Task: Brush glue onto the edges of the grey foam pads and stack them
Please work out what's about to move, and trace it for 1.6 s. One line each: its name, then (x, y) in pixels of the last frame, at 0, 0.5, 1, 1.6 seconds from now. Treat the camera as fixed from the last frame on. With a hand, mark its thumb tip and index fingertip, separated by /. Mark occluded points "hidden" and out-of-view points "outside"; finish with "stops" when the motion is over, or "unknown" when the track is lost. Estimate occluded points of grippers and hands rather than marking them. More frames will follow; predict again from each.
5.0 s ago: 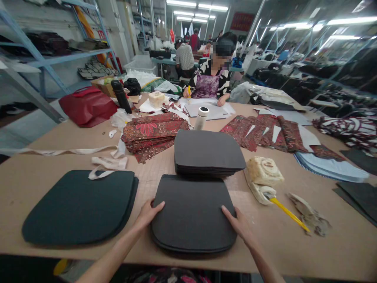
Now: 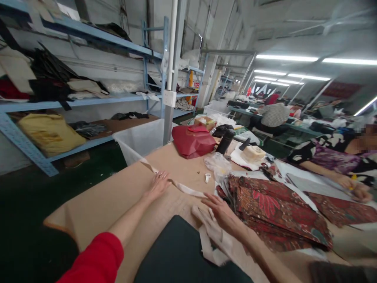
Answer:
long beige cloth strip: (200, 206) (225, 222) (242, 229) (242, 229)
left hand: (170, 183)/(170, 176) (172, 189)/(173, 181) outside outside
right hand: (216, 214)/(204, 206) (290, 282)/(262, 258) unknown

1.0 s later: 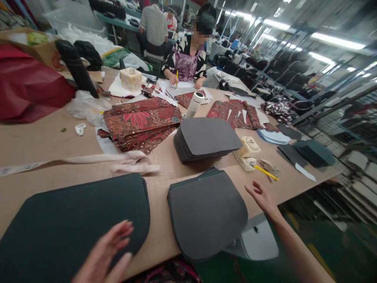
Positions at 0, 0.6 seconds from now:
left hand: (144, 237)/(134, 219) (186, 221)/(176, 216)
right hand: (245, 183)/(250, 181) (232, 191)/(232, 192)

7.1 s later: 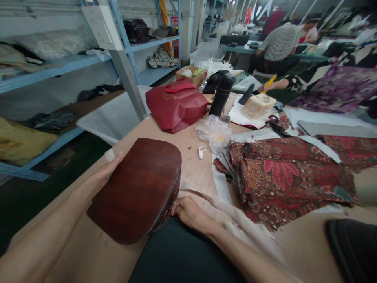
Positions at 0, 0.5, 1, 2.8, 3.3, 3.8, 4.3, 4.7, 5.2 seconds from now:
stack of grey pads with glossy brown faces: (138, 189) (138, 189) (136, 185) (142, 186) (143, 186) (143, 186) (144, 185) stops
right hand: (182, 214)/(172, 219) (171, 200)/(177, 200) (183, 199)/(179, 206) (181, 149)/(178, 149) (177, 200)/(172, 198) (174, 196)/(175, 197) (176, 206)/(173, 197) (178, 200)/(174, 197) (174, 199)/(176, 201)

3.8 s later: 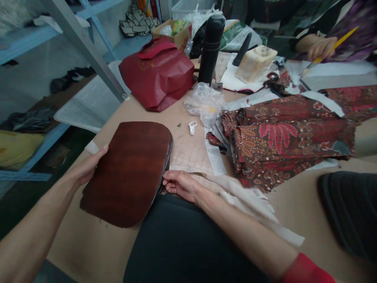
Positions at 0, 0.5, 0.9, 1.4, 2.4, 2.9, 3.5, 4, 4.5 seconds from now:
stack of grey pads with glossy brown faces: (130, 173) (130, 172) (131, 171) (132, 170) (132, 169) (132, 169) (133, 166) (132, 168) (126, 171)
left hand: (110, 146)/(118, 152) (116, 154)/(120, 155) (116, 155)/(119, 156) (118, 154)/(119, 156) (116, 153)/(119, 156) (116, 152)/(120, 156) (116, 152)/(118, 157) (119, 154)/(122, 160) (112, 154)/(118, 159)
right hand: (164, 177)/(164, 179) (167, 187)/(162, 179) (170, 180)/(165, 178) (167, 180)/(168, 181) (166, 178)/(166, 178) (166, 178)/(164, 178) (169, 172)/(166, 171) unknown

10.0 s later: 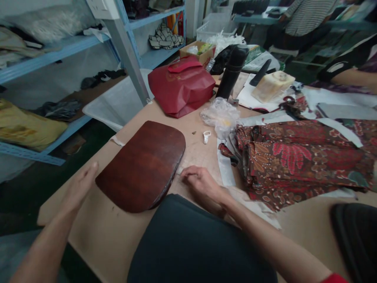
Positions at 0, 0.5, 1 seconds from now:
right hand: (191, 175)/(181, 177) (180, 184)/(171, 178) (177, 177)/(175, 174)

